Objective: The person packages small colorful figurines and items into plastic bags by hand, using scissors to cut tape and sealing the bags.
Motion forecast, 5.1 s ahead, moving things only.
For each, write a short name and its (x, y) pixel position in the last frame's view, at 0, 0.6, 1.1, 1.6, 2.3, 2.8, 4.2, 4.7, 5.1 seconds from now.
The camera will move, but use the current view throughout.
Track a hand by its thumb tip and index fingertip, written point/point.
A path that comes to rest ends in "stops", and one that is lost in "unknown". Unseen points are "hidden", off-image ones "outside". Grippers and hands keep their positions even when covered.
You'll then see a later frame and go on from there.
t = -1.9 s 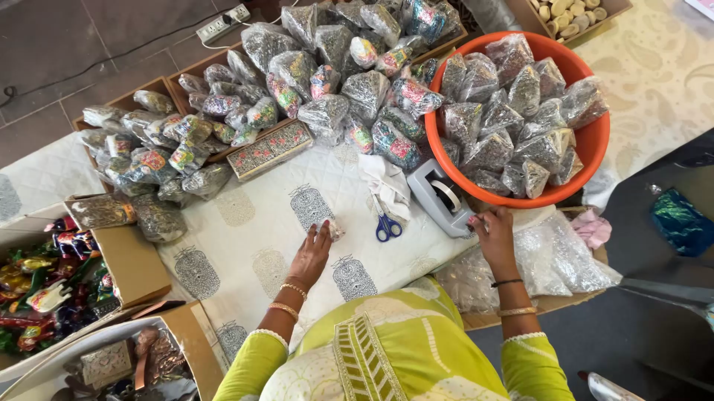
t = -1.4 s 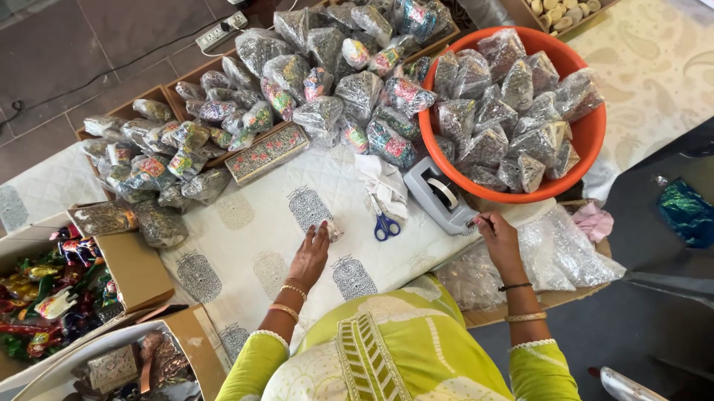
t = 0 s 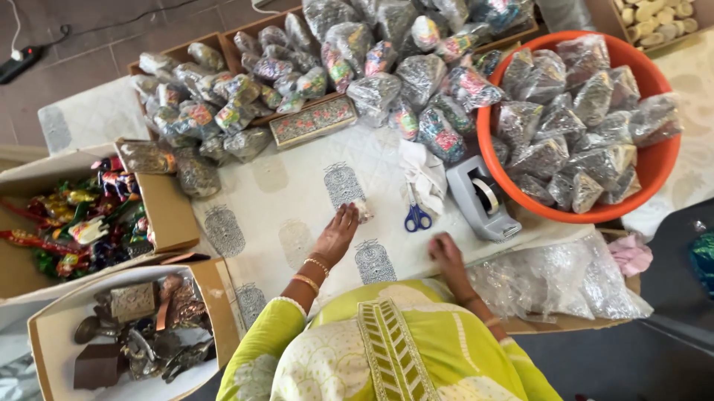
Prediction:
small plastic-wrapped colorful figurine: (361, 211) (356, 209) (359, 209) (359, 214) (357, 212) (360, 208) (272, 167) (278, 128) (281, 127)
left hand: (343, 229)/(354, 209) (347, 230)/(354, 214) (343, 231)/(353, 208) (353, 232)/(352, 208) (356, 229)/(348, 199) (350, 215)/(343, 197) (276, 180)/(261, 163) (280, 138)/(265, 124) (274, 140)/(269, 118)
right hand: (431, 242)/(431, 243) (355, 207)/(360, 205) (356, 208)/(365, 200) (361, 217)/(367, 204) (376, 222)/(377, 207) (364, 211)/(362, 197) (362, 214)/(368, 206) stops

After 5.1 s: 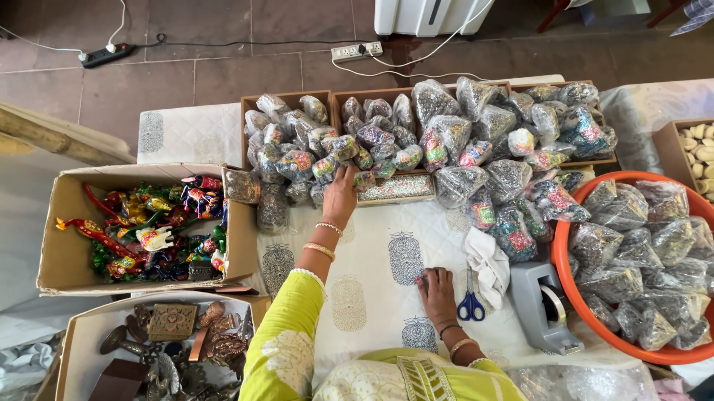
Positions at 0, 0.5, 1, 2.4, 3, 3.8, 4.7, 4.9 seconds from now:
small plastic-wrapped colorful figurine: (363, 179) (363, 180) (366, 180) (365, 163) (365, 174) (366, 177) (367, 185) (367, 185)
left hand: (352, 189)/(354, 170) (354, 197)/(351, 182) (362, 188)/(358, 173) (361, 179)/(369, 159) (356, 184)/(357, 163) (357, 185)/(361, 172) (366, 333)/(368, 311) (366, 333)/(367, 311)
right hand: (418, 279)/(425, 274) (419, 279)/(426, 272) (419, 277)/(426, 271) (419, 277)/(427, 271) (419, 276)/(427, 270) (421, 276)/(428, 270) (419, 279)/(430, 270) (441, 295)/(442, 290)

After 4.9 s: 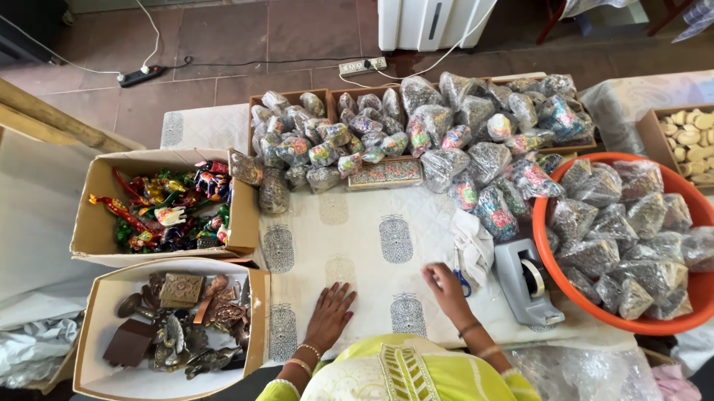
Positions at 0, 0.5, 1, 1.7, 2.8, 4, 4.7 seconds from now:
clear plastic bag: hidden hidden (509, 386) (499, 342) (388, 273) (390, 276) (380, 278)
left hand: (352, 313)/(354, 292) (350, 316)/(352, 294) (341, 316)/(344, 294) (409, 316)/(414, 297) (370, 287)/(373, 266) (370, 267)/(365, 270) (354, 260)/(351, 263)
right hand: (423, 275)/(425, 271) (497, 379)/(513, 367) (520, 379)/(514, 376) (530, 333)/(517, 337) (423, 265)/(411, 260) (409, 267)/(411, 267) (427, 259)/(417, 250)

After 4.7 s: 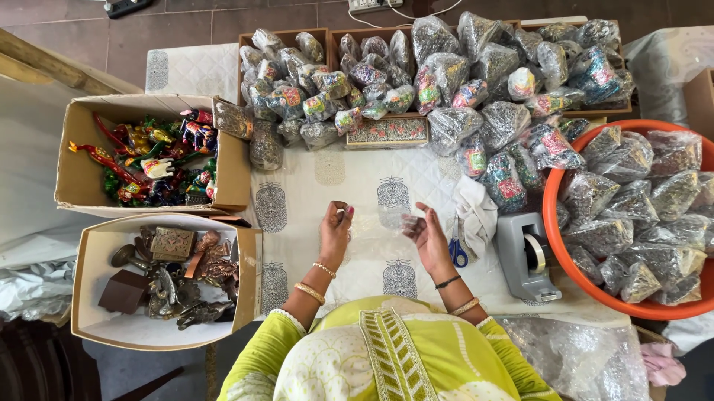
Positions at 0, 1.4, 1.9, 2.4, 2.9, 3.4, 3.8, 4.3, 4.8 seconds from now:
clear plastic bag: (378, 228) (385, 233) (385, 240) (394, 232) (390, 223) (380, 218) (370, 219) (379, 218) (381, 220)
white elephant figurine: (157, 168) (157, 168) (157, 168) (157, 168) (157, 168) (157, 168) (157, 168) (155, 175) (184, 174)
left hand: (353, 209)/(350, 212) (359, 234)/(363, 231) (373, 247)/(371, 242) (376, 248)/(366, 211) (354, 234)/(378, 213) (376, 240)/(385, 222) (340, 259)/(344, 248) (162, 186)/(162, 186) (219, 174)/(220, 175)
right hand: (428, 211)/(419, 202) (417, 231)/(410, 227) (402, 237)/(400, 229) (407, 227)/(415, 206) (407, 227)/(404, 216) (383, 219)/(377, 206) (374, 234)/(376, 204) (374, 240)/(384, 204) (377, 241)/(388, 204)

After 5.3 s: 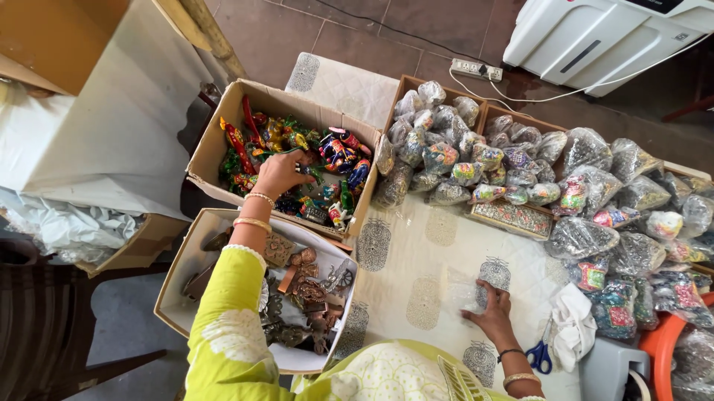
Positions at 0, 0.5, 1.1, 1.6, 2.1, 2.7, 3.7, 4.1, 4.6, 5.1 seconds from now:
clear plastic bag: (464, 292) (463, 289) (462, 289) (463, 287) (463, 284) (463, 288) (467, 288) (457, 291) (466, 310) (466, 310)
small dark painted figurine: hidden hidden hidden hidden hidden (313, 209) (335, 183) (457, 272) (456, 287) (464, 292)
white wiping cloth: (572, 324) (572, 324) (572, 324) (572, 324) (572, 324) (572, 324) (572, 324) (572, 324) (572, 324) (545, 310)
left hand: (314, 182)/(304, 162) (318, 172)/(318, 159) (329, 177)/(321, 163) (321, 171)/(315, 155) (286, 178)/(296, 167) (285, 184)/(284, 185) (335, 174)/(338, 172) (457, 275)/(458, 260) (465, 298)/(467, 287) (467, 304)/(464, 285)
right hand: (459, 314)/(479, 281) (459, 312)/(480, 279) (457, 309)/(478, 277) (457, 309)/(479, 277) (460, 310)/(480, 277) (459, 310)/(481, 278) (457, 306)/(480, 277) (453, 308)/(478, 277) (524, 324)/(532, 314) (542, 320)/(555, 311)

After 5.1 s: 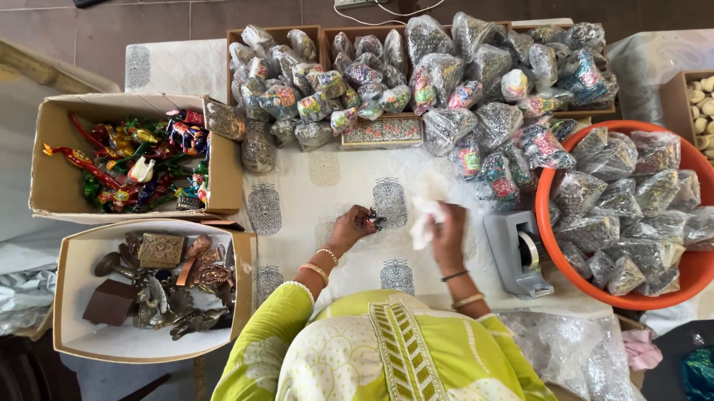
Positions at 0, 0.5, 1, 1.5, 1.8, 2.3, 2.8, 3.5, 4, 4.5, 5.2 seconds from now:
clear plastic bag: (382, 235) (382, 235) (382, 235) (382, 235) (382, 235) (371, 238) (362, 233) (371, 228) (367, 228) (364, 228) (370, 225)
white wiping cloth: (428, 206) (367, 209) (362, 216) (462, 198) (463, 205) stops
left hand: (375, 230)/(369, 215) (373, 235)/(365, 218) (364, 227)/(366, 213) (367, 223)/(369, 207) (369, 222)/(369, 213) (362, 221)/(366, 214) (352, 207)/(346, 203) (359, 242)/(365, 229) (348, 253)/(359, 243) (348, 233)/(347, 229) (366, 257)/(371, 239)
right hand: (430, 216)/(436, 203) (371, 202)/(372, 205) (376, 236)/(366, 217) (446, 225)/(458, 205) (386, 241)/(392, 224) (381, 233)/(381, 219) (367, 235)/(370, 216) (370, 232)/(370, 216) (367, 233)/(372, 219) (368, 232)/(371, 218) (375, 230)/(375, 216)

